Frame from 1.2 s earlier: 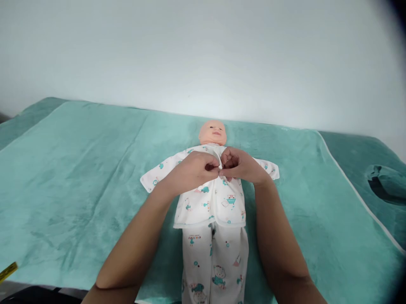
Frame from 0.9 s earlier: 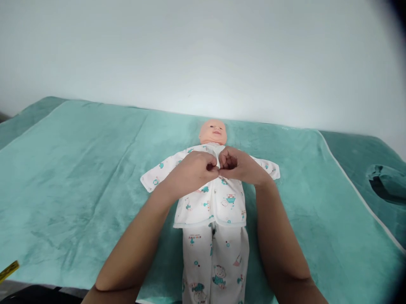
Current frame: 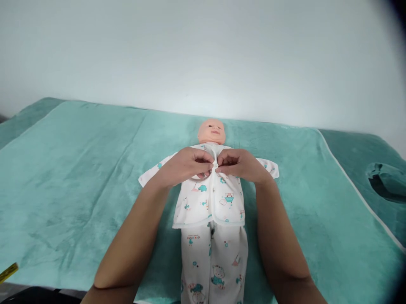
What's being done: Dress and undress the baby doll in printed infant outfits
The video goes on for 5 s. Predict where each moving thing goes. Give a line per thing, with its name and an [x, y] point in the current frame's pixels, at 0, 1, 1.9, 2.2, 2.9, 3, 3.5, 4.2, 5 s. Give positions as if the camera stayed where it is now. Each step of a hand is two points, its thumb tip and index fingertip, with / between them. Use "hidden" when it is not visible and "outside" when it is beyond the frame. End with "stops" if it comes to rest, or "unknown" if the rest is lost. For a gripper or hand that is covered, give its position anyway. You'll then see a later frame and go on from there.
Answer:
white printed baby shirt: [210, 186] [211, 185] [210, 189] [215, 188] [215, 194] [215, 193] [219, 194] [220, 195] [218, 190]
left hand: [212, 169]/[213, 171] [214, 167]/[211, 162] [213, 171]/[212, 173] [209, 193]/[214, 190] [221, 200]/[221, 199] [221, 199]/[221, 201] [224, 204]/[222, 207] [226, 201]/[220, 207] [222, 200]/[217, 209]
right hand: [217, 171]/[222, 168] [217, 169]/[219, 167] [216, 166]/[224, 170] [215, 199]/[221, 194] [230, 206]/[224, 204] [230, 205]/[225, 202] [228, 209]/[227, 204] [231, 211]/[226, 205] [222, 207]/[222, 196]

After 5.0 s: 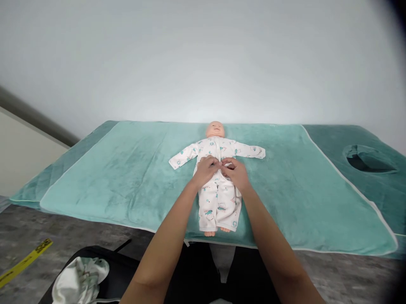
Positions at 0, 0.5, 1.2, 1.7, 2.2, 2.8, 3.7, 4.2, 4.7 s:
white printed baby pants: [219, 205] [219, 205] [219, 205] [219, 205] [218, 203] [215, 214] stops
left hand: [220, 163]/[218, 169] [218, 165]/[219, 170] [213, 165]/[214, 161] [198, 180]/[199, 181] [213, 232]/[216, 219] [190, 214]/[197, 211] [171, 156]/[172, 156] [168, 154]/[168, 154] [189, 158]/[189, 159]
right hand: [221, 167]/[221, 163] [222, 165]/[222, 165] [226, 167]/[224, 164] [234, 182]/[231, 181] [230, 232]/[225, 223] [243, 227]/[239, 225] [260, 149]/[263, 153] [269, 151]/[271, 151] [242, 160]/[239, 159]

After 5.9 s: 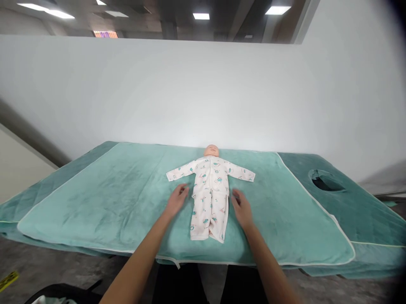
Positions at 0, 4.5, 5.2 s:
cream printed baby garment: hidden [265, 258] [306, 204]
right hand: [234, 198]/[233, 193] [262, 273]/[259, 267] [307, 215]/[305, 202]

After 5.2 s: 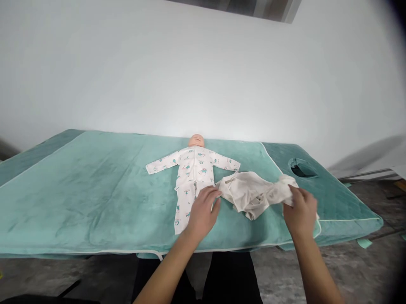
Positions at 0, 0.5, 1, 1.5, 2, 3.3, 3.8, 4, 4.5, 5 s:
cream baby garment: [244, 193] [245, 185] [243, 193] [238, 178] stops
cream printed baby garment: [284, 191] [287, 204] stops
left hand: [218, 200]/[223, 194] [182, 171]/[185, 167] [191, 150]/[194, 149] [189, 152]/[196, 148] [190, 152]/[195, 150] [192, 155]/[197, 156] [194, 155]/[196, 156] [194, 155]/[196, 156] [191, 159]/[193, 159] [192, 167]/[197, 165]
right hand: [285, 202]/[284, 190] [223, 188]/[219, 178] [232, 172]/[232, 169] [195, 151]/[198, 152] [195, 153]/[198, 156] [193, 159]/[201, 161] [197, 156]/[200, 159] [196, 155]/[199, 158] [195, 156]/[201, 158] [196, 171]/[200, 173]

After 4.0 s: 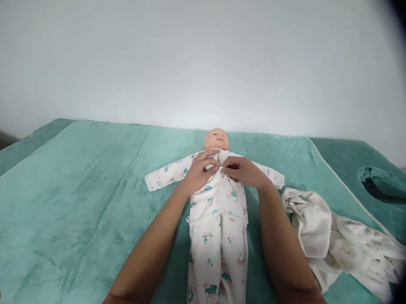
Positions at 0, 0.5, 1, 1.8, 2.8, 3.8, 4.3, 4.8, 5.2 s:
white printed baby shirt: [218, 187] [217, 189] [217, 182] [218, 183] [216, 181] [217, 179] [223, 177] [218, 178] [200, 182]
left hand: [218, 167]/[221, 168] [214, 177]/[217, 175] [215, 188]/[223, 186] [213, 187]/[223, 186] [211, 187]/[220, 188] [216, 190]/[218, 189] [194, 180]/[194, 183] [177, 169]/[174, 158] [178, 168]/[182, 160]
right hand: [222, 169]/[227, 174] [222, 173]/[231, 177] [221, 195]/[229, 200] [226, 186]/[226, 190] [225, 183]/[225, 185] [222, 186]/[223, 187] [257, 173]/[256, 177] [271, 163]/[268, 171] [191, 169]/[188, 164]

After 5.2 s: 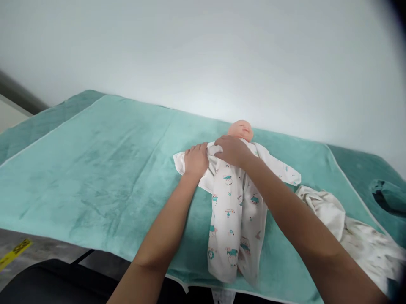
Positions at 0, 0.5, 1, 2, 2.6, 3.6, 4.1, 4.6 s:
baby doll: [237, 181] [240, 179] [251, 180] [235, 175] [233, 174] [216, 168] [238, 182] [235, 181]
white printed baby shirt: [219, 167] [212, 168] [218, 169] [236, 169] [259, 174] [258, 174] [269, 180] [245, 174]
left hand: [204, 150]/[207, 144] [201, 146]/[203, 141] [194, 153]/[199, 145] unknown
right hand: [219, 152]/[215, 148] [216, 149]/[212, 144] [236, 140]/[232, 136] [285, 166]/[288, 161] [305, 166]/[300, 168] [316, 168]/[308, 170] [331, 168]/[312, 167] [258, 176]/[261, 162]

